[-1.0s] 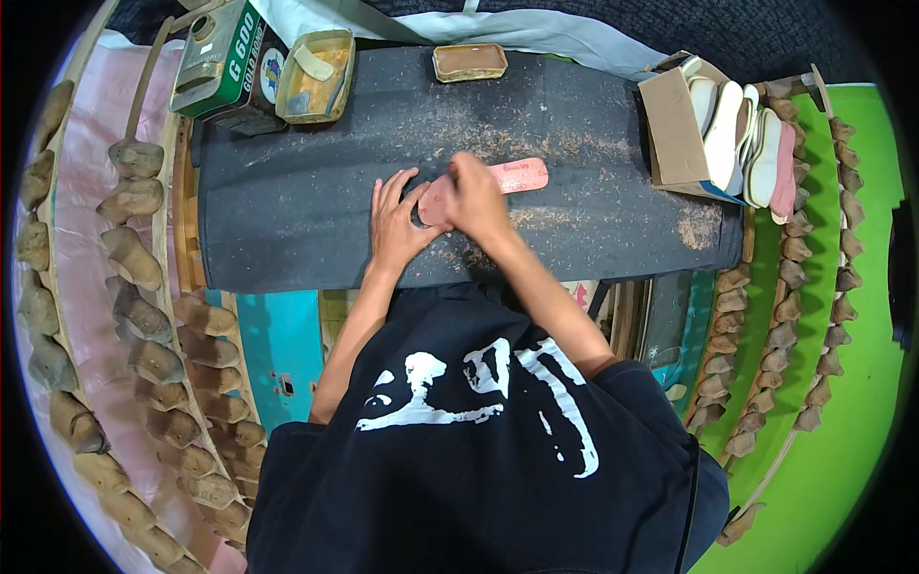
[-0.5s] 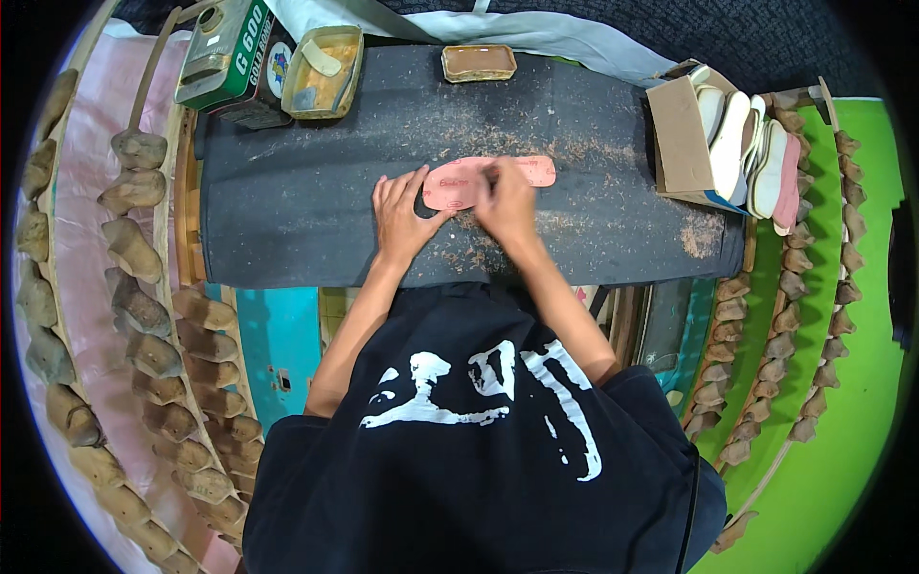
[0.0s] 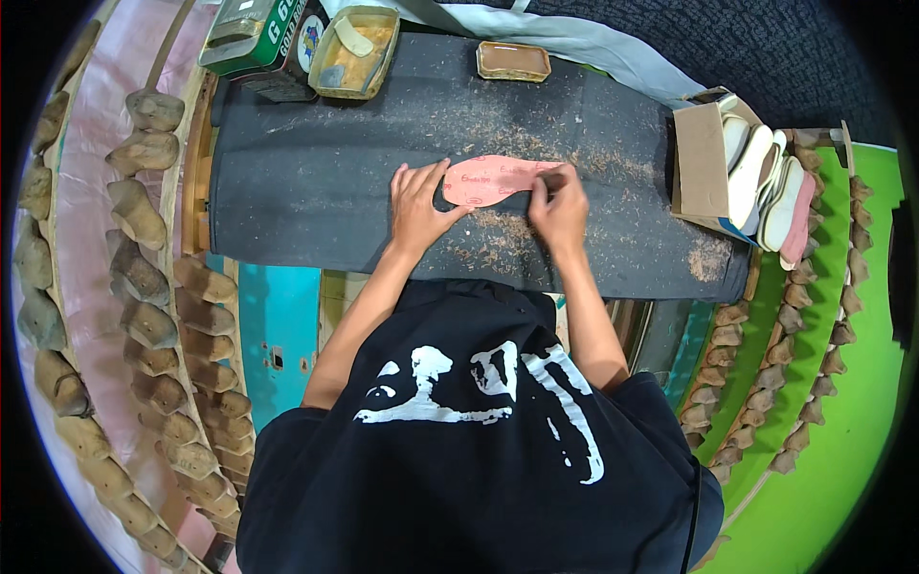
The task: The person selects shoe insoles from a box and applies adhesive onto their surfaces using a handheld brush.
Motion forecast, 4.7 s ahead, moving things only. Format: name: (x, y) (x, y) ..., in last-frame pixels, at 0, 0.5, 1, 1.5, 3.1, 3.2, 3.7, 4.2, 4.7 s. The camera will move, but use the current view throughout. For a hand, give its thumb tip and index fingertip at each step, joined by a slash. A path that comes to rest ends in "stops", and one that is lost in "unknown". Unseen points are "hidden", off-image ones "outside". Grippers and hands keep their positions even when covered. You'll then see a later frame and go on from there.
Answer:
brown-handled brush: (551, 178) (514, 186) (482, 189) (471, 162) (584, 153) (508, 155) (582, 167) (609, 179) (618, 171)
right hand: (535, 183)/(542, 180) (507, 194)/(508, 186) (482, 194)/(484, 181) (466, 183)/(468, 165) (563, 154)/(577, 154) (496, 164)/(507, 154) (554, 166)/(568, 163) (581, 175)/(589, 181) (595, 163)/(605, 169)

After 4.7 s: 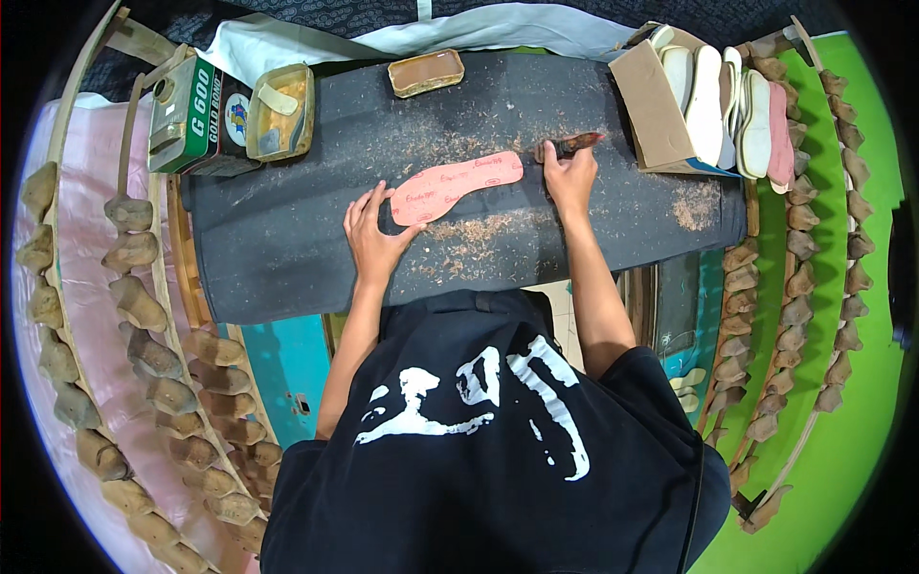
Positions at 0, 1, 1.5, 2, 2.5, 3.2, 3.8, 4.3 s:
brown-handled brush: (569, 145) (493, 166) (532, 160) (544, 146) (456, 146) (471, 166) (448, 185) (506, 166)
right hand: (542, 145)/(555, 147) (485, 172)/(492, 166) (510, 168)/(520, 162) (509, 156)/(521, 154) (435, 167)/(448, 156) (464, 170)/(468, 156) (454, 194)/(444, 184) (511, 170)/(510, 159)

